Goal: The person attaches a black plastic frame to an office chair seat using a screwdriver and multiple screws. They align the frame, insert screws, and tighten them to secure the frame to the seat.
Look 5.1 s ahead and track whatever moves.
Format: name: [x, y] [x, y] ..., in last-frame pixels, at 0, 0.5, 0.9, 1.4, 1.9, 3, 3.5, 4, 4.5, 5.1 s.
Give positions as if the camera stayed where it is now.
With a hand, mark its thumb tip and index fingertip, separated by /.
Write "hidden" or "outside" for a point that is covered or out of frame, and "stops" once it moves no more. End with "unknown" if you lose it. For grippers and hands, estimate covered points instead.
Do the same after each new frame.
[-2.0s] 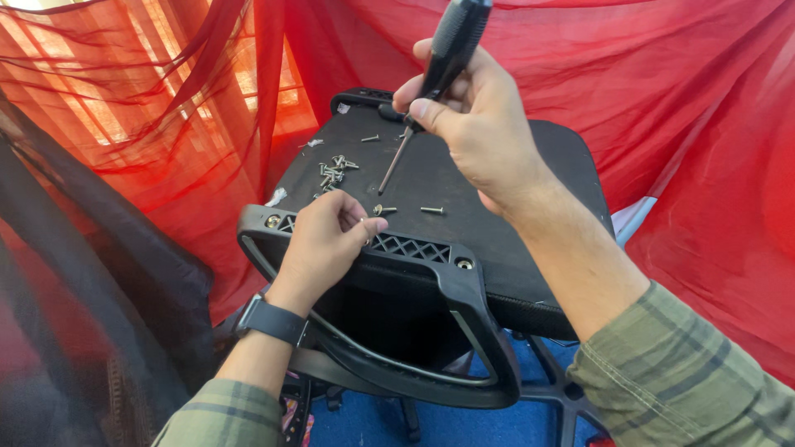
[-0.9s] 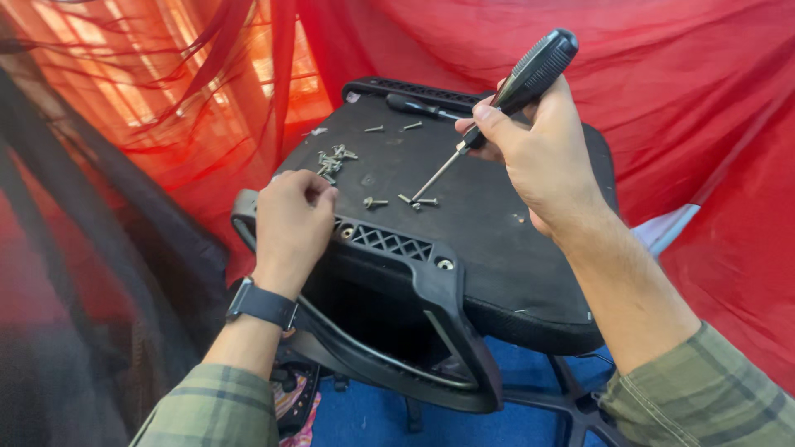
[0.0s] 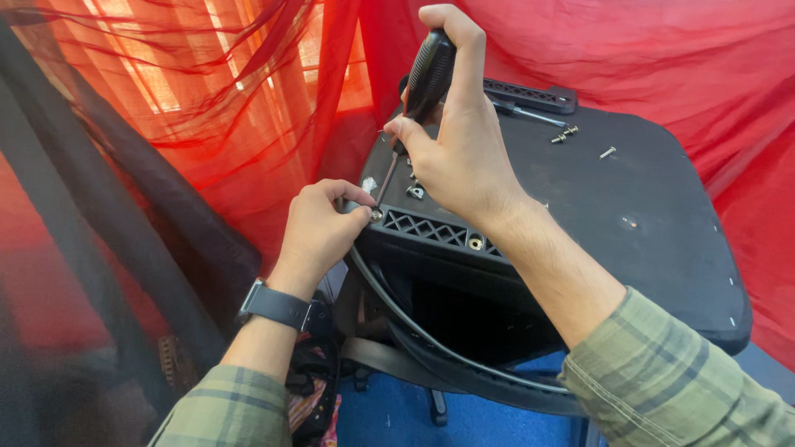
black-handled screwdriver: [416, 106] [396, 104] [395, 106] [389, 106] [380, 105] [403, 102] [396, 97] [392, 102] [397, 101] [386, 107]
silver screw: [375, 214] [378, 216] [391, 214] [394, 214] [398, 207] [394, 210] [397, 211] [397, 212] [397, 212] [392, 216]
left hand: [365, 212]/[365, 203] [366, 207]/[367, 202] [387, 195]/[392, 181] [402, 199]/[387, 190] [399, 190]/[400, 175] [404, 187]/[402, 177] [417, 187]/[400, 175] [400, 186]/[401, 174] [411, 190]/[392, 181] [386, 212]/[393, 209]
right hand: [402, 118]/[431, 27] [363, 120]/[384, 23] [386, 110]/[386, 64] [385, 137]/[379, 115] [377, 132]/[375, 106] [374, 135]/[385, 124] [376, 139]/[382, 122] [384, 135]/[377, 120] [381, 135]/[379, 112] [384, 134]/[375, 112]

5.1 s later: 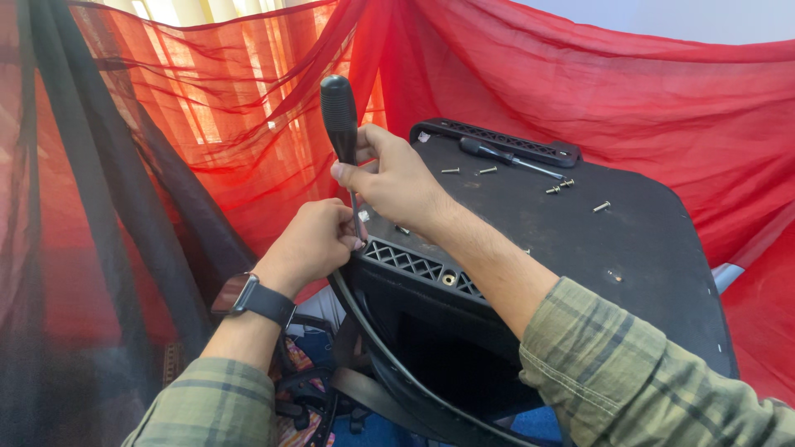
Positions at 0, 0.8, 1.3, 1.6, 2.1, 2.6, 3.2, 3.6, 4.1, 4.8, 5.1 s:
black-handled screwdriver: [345, 149] [372, 128] [377, 131] [374, 130] [373, 140] [374, 143] [393, 150] [430, 141] [490, 223] [510, 226] [504, 234]
silver screw: [359, 245] hidden hidden hidden hidden hidden [321, 188] [359, 191] [387, 196] [426, 203] [426, 203]
silver screw with washer: hidden hidden [441, 245] [441, 245] [441, 245] [441, 245] [441, 245] [441, 245] [441, 245] [418, 243] [423, 244]
left hand: [354, 240]/[361, 238] [368, 233]/[346, 244] [354, 239]/[345, 231] [358, 235]/[338, 227] [331, 243]/[329, 243] [338, 237]/[318, 238] [314, 178]/[312, 182] [355, 200]/[357, 187] [395, 231]/[405, 223] [420, 247]/[411, 228] [419, 246]/[417, 234]
right hand: [340, 171]/[338, 153] [359, 144]/[355, 128] [364, 146]/[361, 130] [363, 147]/[362, 133] [361, 156]/[362, 145] [361, 161]/[362, 151] [374, 167]/[373, 163] [421, 168]/[414, 165] [489, 250]/[494, 257] [497, 246]/[517, 241] [497, 255]/[517, 240]

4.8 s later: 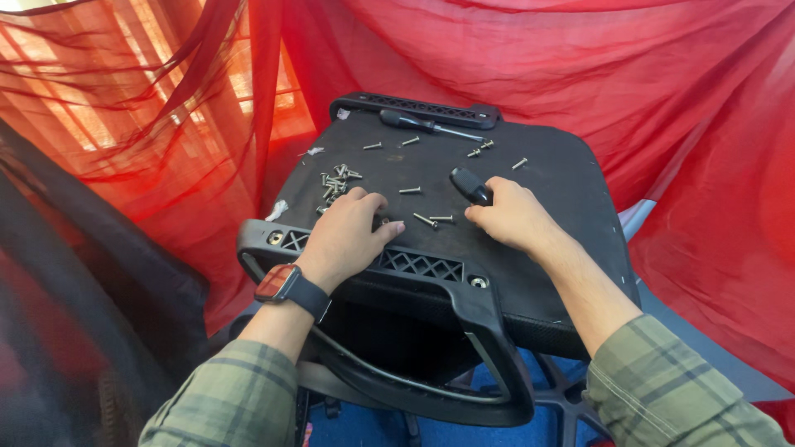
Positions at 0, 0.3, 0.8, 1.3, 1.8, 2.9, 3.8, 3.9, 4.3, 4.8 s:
black-handled screwdriver: [477, 191] [469, 199] [472, 200] [469, 199] [470, 199] [472, 193] [441, 249] [443, 250] [440, 265] [492, 191]
black plastic armrest frame: [385, 308] [385, 308] [385, 308] [385, 308] [385, 308] [385, 308] [359, 302] [360, 302] [359, 302] [345, 301]
silver screw with washer: [386, 222] [393, 222] [391, 220] hidden hidden [366, 209] stops
left hand: [400, 227]/[382, 209] [398, 227]/[391, 215] [389, 224]/[384, 220] [392, 222]/[376, 223] [384, 218]/[390, 212] [324, 215]/[333, 210] [290, 280]/[265, 228] [291, 279]/[266, 226] [289, 282]/[269, 224] [302, 267]/[311, 232]
right hand: [470, 212]/[484, 204] [468, 221]/[480, 203] [469, 219]/[480, 205] [463, 218]/[477, 208] [464, 217]/[476, 209] [459, 214]/[471, 211] [430, 280]/[453, 275] [432, 285]/[451, 275] [434, 301]/[449, 272] [476, 197]/[475, 192]

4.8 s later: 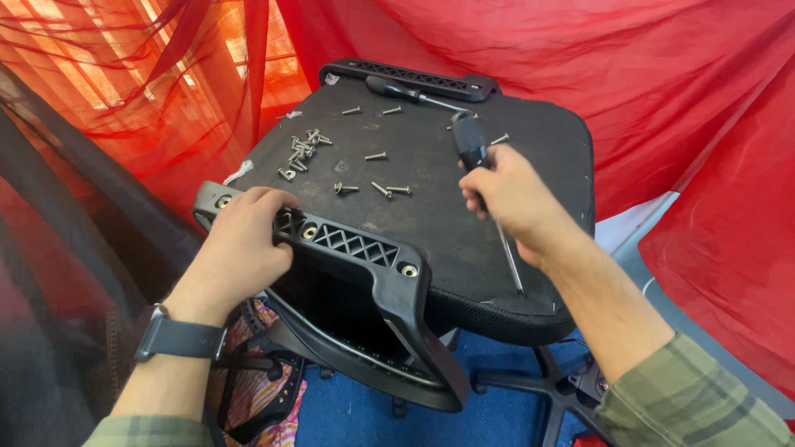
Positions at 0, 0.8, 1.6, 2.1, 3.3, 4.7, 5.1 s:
black-handled screwdriver: [479, 174] [570, 173] [538, 232] [518, 161] [463, 225] [461, 210] [435, 191]
black office chair seat: [420, 192] [413, 186] [404, 211] [386, 207] [324, 197] [281, 201] [288, 209]
black plastic armrest frame: [329, 279] [320, 273] [285, 253] [272, 92] stops
black plastic armrest frame: [410, 77] [410, 77] [410, 77] [410, 77] [410, 77] [459, 192] [466, 236]
silver screw: [499, 139] [499, 139] [499, 139] [499, 139] [381, 222] [360, 183] [413, 233]
left hand: [282, 243]/[294, 208] [358, 238]/[337, 217] [314, 233]/[300, 207] [384, 245]/[369, 230] [373, 233]/[373, 217] [353, 196]/[350, 190] [405, 228]/[409, 219]
right hand: [461, 179]/[462, 174] [550, 193]/[583, 179] [523, 249]/[562, 272] [498, 186]/[527, 179] [453, 250]/[497, 241] [445, 236]/[475, 238] [418, 220]/[430, 228]

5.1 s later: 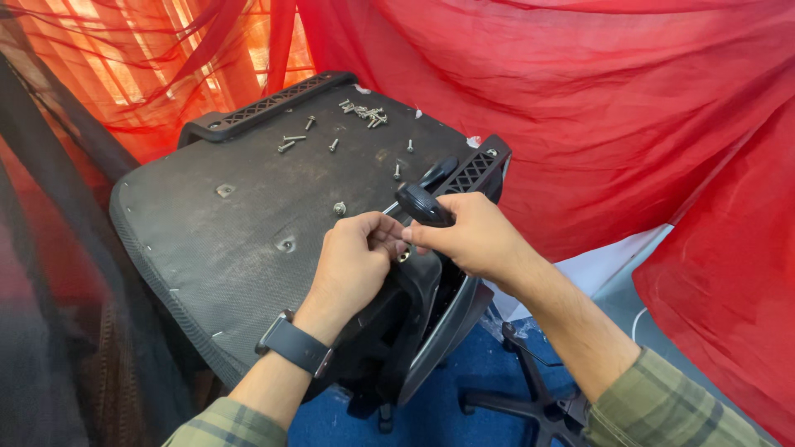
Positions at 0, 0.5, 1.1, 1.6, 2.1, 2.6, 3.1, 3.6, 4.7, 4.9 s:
black-handled screwdriver: [429, 209] [424, 214] [422, 213] [421, 220] [421, 220] [423, 219] [423, 227] [460, 184] [448, 150] [444, 156]
black office chair seat: [292, 211] [307, 213] stops
black plastic armrest frame: [450, 255] [479, 263] [490, 261] [491, 261] [493, 267] [478, 268] [467, 278] [458, 271] stops
silver screw: [404, 246] [417, 255] [437, 260] [434, 259] [432, 258] [430, 257] [423, 255] [417, 253] stops
left hand: [398, 241]/[403, 233] [396, 259]/[393, 240] [413, 310]/[399, 239] [413, 310]/[404, 235] [417, 309]/[405, 245] [420, 313]/[402, 246] [415, 316]/[398, 254] [423, 276]/[403, 241] [419, 260]/[418, 244] [420, 261]/[419, 246]
right hand: [409, 235]/[421, 243] [423, 246]/[418, 248] [421, 245]/[423, 250] [420, 253]/[420, 249] [424, 251]/[421, 241] [429, 251]/[423, 240] [419, 260]/[430, 242] [440, 199]/[438, 192] [426, 175]/[424, 134] [423, 181]/[418, 139]

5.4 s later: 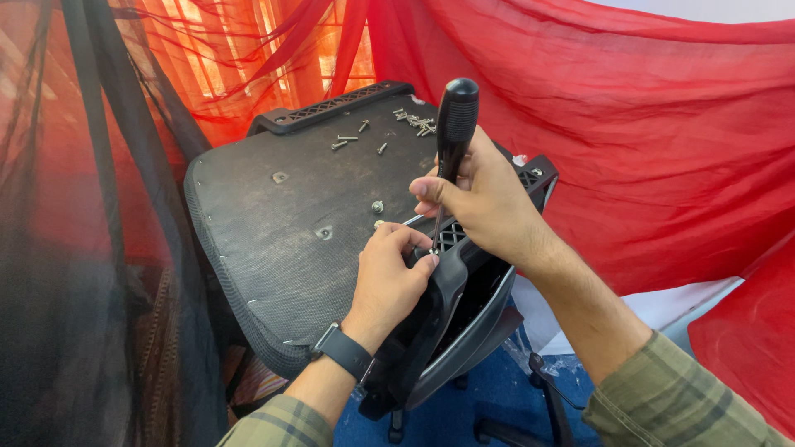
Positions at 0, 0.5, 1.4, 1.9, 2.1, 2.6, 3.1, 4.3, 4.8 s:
black-handled screwdriver: [451, 151] [454, 154] [435, 150] [437, 155] [440, 153] [428, 162] [423, 157] [445, 147] [447, 148]
left hand: [436, 260]/[428, 246] [437, 260]/[429, 250] [434, 257]/[432, 243] [429, 260]/[429, 244] [407, 257]/[423, 238] [424, 267]/[422, 240] [433, 253]/[429, 244] stops
right hand: [425, 178]/[435, 153] [413, 189]/[430, 180] [411, 182]/[417, 165] [418, 188]/[428, 164] [422, 176]/[414, 163] [403, 203]/[418, 172] [413, 193]/[415, 182] [431, 171]/[416, 164] [424, 175]/[419, 153]

